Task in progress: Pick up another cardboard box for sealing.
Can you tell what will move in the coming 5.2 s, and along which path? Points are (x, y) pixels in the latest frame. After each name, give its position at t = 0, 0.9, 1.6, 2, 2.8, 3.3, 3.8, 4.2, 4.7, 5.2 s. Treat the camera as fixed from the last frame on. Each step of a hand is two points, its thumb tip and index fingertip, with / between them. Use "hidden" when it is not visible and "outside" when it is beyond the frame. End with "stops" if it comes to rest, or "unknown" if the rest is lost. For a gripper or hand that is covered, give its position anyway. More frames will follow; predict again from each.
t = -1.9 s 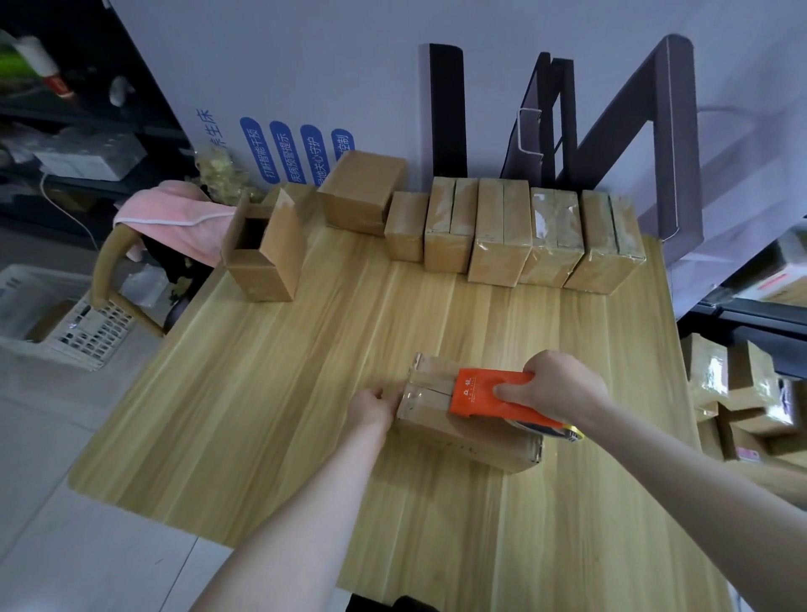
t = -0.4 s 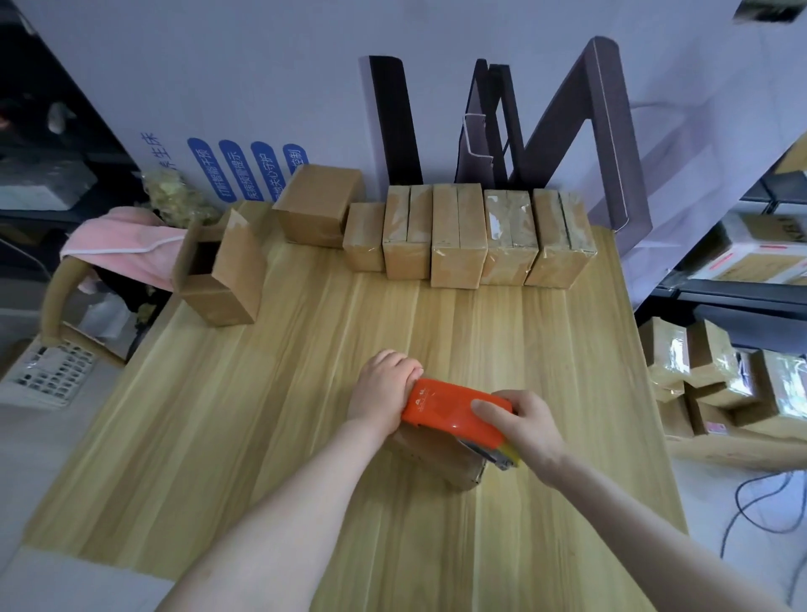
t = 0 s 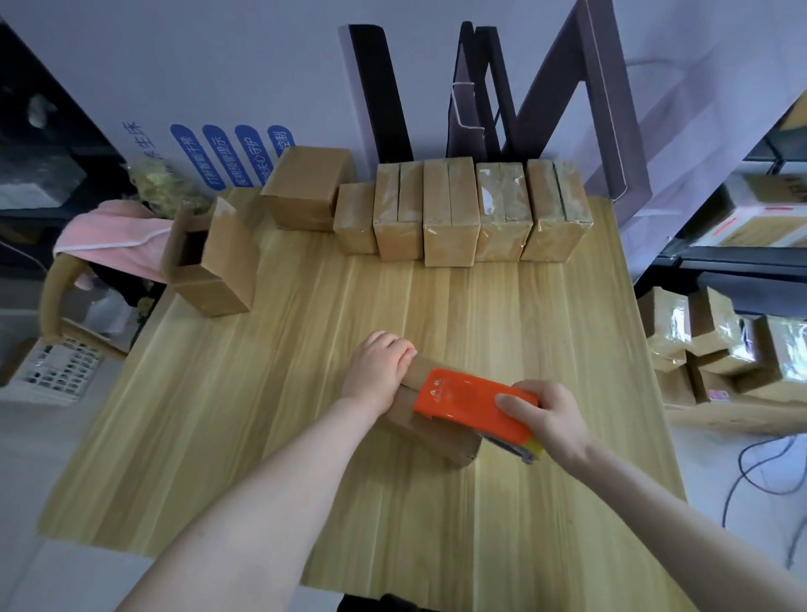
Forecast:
orange tape dispenser: (474, 408) (539, 423) (534, 421) (535, 362) (500, 374) (505, 380) (509, 360) (592, 385) (605, 402) (574, 405)
long cardboard box with white label: (426, 416) (431, 407) (422, 399) (426, 428) (458, 450) stops
left hand: (410, 347)/(407, 359) (409, 350)/(407, 358) (408, 359)/(400, 351) (411, 398)/(382, 390) (417, 310)/(435, 325) (439, 317)/(449, 336) (449, 319)/(444, 321) (397, 332)/(400, 324) (435, 354)/(431, 356) (435, 358)/(436, 362)
right hand: (495, 399)/(508, 421) (531, 397)/(559, 415) (539, 411)/(555, 434) (550, 374)/(547, 384) (529, 393)/(517, 387) (537, 400)/(526, 397) (519, 349)/(533, 377) (603, 369)/(625, 398) (610, 395)/(632, 415) (581, 394)/(606, 412)

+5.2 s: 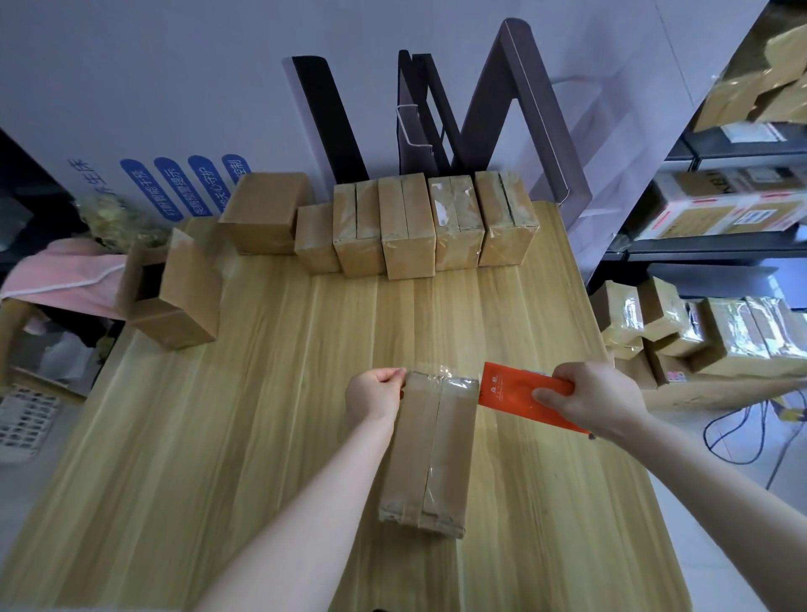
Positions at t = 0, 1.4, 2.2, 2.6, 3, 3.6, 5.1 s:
orange tape dispenser: (532, 397) (486, 351) (469, 362) (468, 359) (471, 360) (472, 353) (477, 365)
long cardboard box with white label: (430, 452) (446, 406) (446, 404) (446, 402) (444, 401) (396, 420) (378, 442)
left hand: (401, 367)/(403, 371) (389, 386)/(381, 411) (385, 343)/(390, 360) (381, 342)/(407, 356) (390, 319)/(405, 331) (379, 391)/(363, 377) (363, 311)/(367, 305)
right hand: (538, 386)/(561, 400) (496, 338)/(513, 365) (477, 345)/(485, 376) (477, 345)/(484, 375) (480, 345)/(483, 373) (489, 341)/(494, 374) (491, 362)/(510, 386)

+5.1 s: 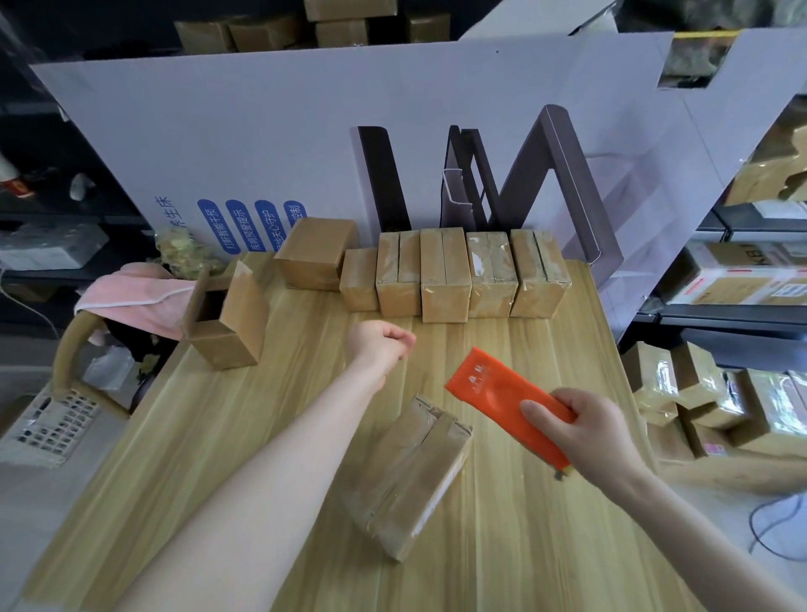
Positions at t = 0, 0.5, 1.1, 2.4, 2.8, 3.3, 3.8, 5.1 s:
orange tape dispenser: (512, 408) (539, 463) (518, 459) (492, 385) (470, 401) (474, 402) (477, 399) (468, 380)
long cardboard box with white label: (409, 477) (409, 477) (415, 477) (452, 460) (458, 459) (457, 456) (463, 457) (442, 451)
left hand: (405, 348)/(410, 343) (406, 384)/(405, 385) (400, 391)/(379, 386) (393, 415)/(390, 417) (402, 432)/(391, 436) (418, 376)/(412, 388) (428, 403)/(418, 376) (397, 420)/(356, 412)
right hand: (526, 406)/(544, 431) (544, 457)/(563, 482) (520, 453)/(544, 469) (499, 378)/(512, 404) (477, 387)/(486, 419) (483, 392)/(491, 425) (487, 388)/(491, 419) (480, 373)/(479, 398)

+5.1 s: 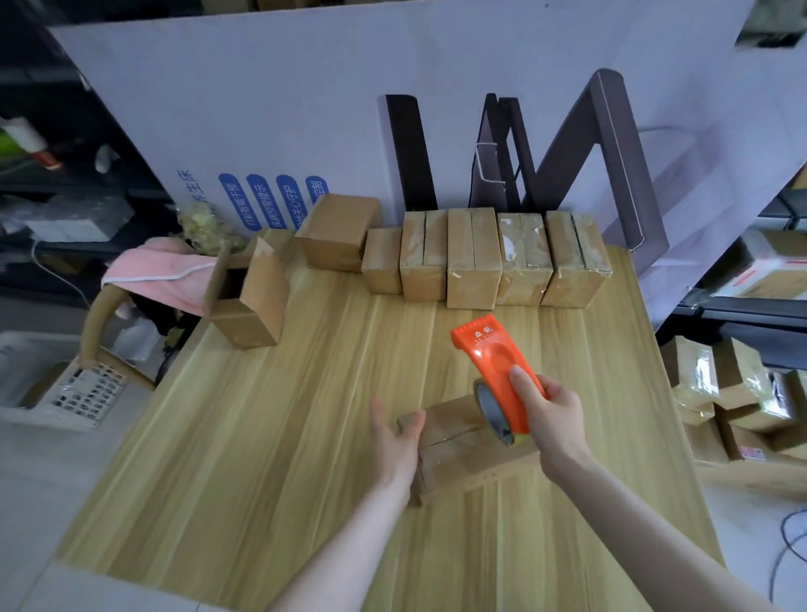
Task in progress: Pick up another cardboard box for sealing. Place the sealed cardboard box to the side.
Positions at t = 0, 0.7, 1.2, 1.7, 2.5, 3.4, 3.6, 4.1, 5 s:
orange tape dispenser: (499, 375) (538, 354) (516, 342) (415, 309) (403, 290) (496, 271) (490, 308) (501, 333) (396, 278)
long cardboard box with white label: (467, 445) (437, 372) (423, 351) (400, 327) (400, 327) (400, 327) (400, 327) (408, 341) (305, 238)
plain brown cardboard box: (339, 231) (339, 231) (339, 231) (339, 231) (340, 222) (364, 389) (409, 434) (409, 459) (409, 459)
left hand: (420, 411)/(377, 399) (467, 398)/(443, 357) (452, 377)/(429, 343) (324, 269)/(319, 256) (311, 219)/(308, 217) (275, 390)/(293, 381) (324, 444)/(344, 445) (407, 364)/(377, 316) (323, 251)/(274, 221)
right hand: (513, 368)/(510, 394) (552, 345)/(545, 364) (530, 333)/(523, 359) (424, 304)/(424, 327) (416, 284)/(408, 292) (516, 261)/(504, 293) (509, 298)/(501, 326) (523, 325)/(518, 361) (408, 271)/(401, 295)

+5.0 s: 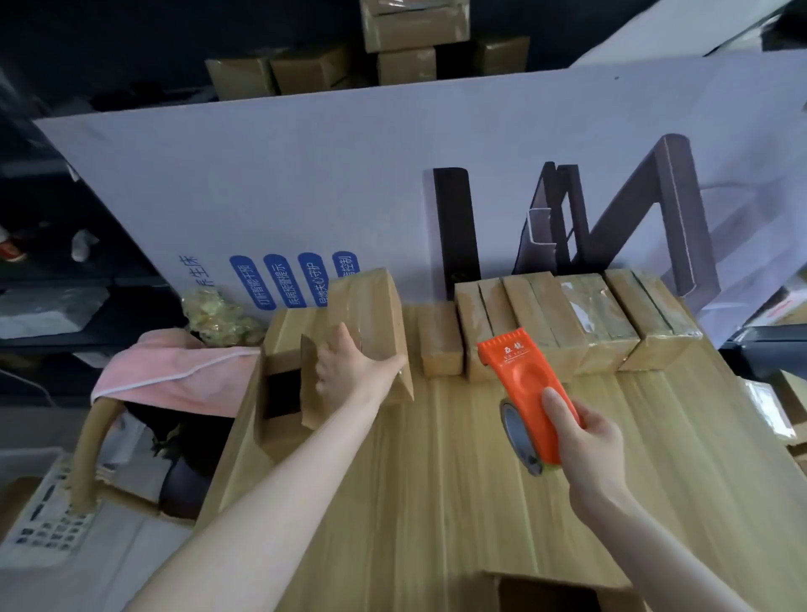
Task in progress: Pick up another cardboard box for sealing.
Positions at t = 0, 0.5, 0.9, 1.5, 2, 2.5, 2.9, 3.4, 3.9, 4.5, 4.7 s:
orange tape dispenser: (530, 396) (529, 395) (578, 414) (670, 495) (633, 554) (609, 553) (617, 574) outside outside outside outside
long cardboard box with white label: (368, 336) (395, 327) (395, 334) stops
plain brown cardboard box: (561, 596) (561, 596) (561, 596) (561, 596) outside outside outside outside stops
left hand: (404, 355)/(336, 324) (415, 348)/(381, 318) (461, 405)/(449, 373) (493, 591)/(522, 537) outside/(528, 566) outside/(545, 572) (552, 598)/(541, 591) (510, 577)/(516, 550) (540, 576)/(549, 596) (500, 590)/(520, 602) (486, 587)/(503, 594)
right hand: (548, 390)/(538, 416) (547, 389)/(539, 416) (596, 406)/(584, 430) (700, 484)/(695, 517) (653, 532)/(648, 552) (628, 546)/(633, 590) (641, 564)/(637, 594) outside outside outside outside

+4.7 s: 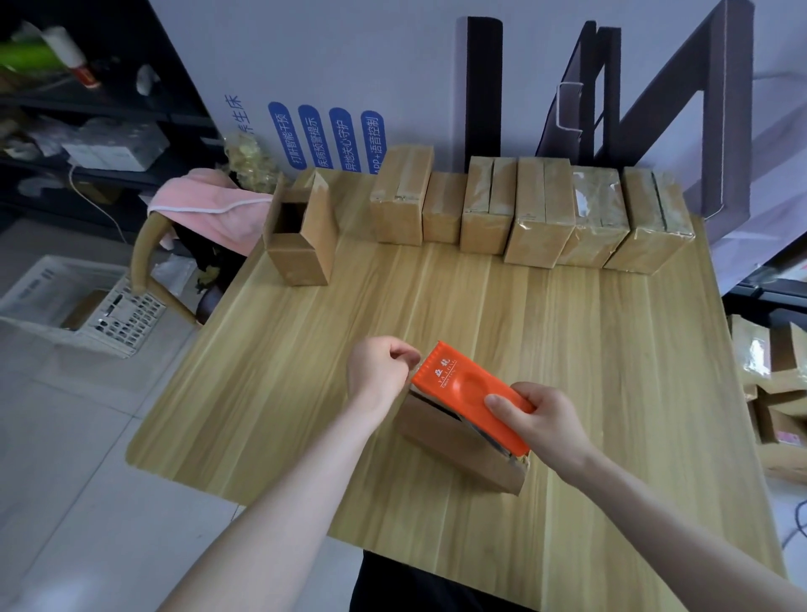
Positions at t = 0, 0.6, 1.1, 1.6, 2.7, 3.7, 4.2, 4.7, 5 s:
orange tape dispenser: (473, 399) (498, 420) (499, 413) (495, 412) (513, 429) (491, 419) (558, 469) (530, 443) (532, 436)
plain brown cardboard box: (459, 440) (459, 440) (459, 440) (457, 430) (475, 440) (424, 388) (430, 383) stops
left hand: (409, 355)/(420, 359) (381, 363)/(381, 369) (401, 380)/(404, 386) (399, 376)/(381, 370) (431, 363)/(432, 373) (450, 355)/(451, 357) (453, 348)/(446, 358) stops
right hand: (488, 398)/(503, 421) (506, 416)/(524, 439) (512, 405)/(524, 430) (507, 405)/(516, 427) (518, 428)/(549, 451) (497, 420)/(521, 442) (565, 479)/(587, 497) (523, 430)/(546, 447) (522, 415)/(547, 438)

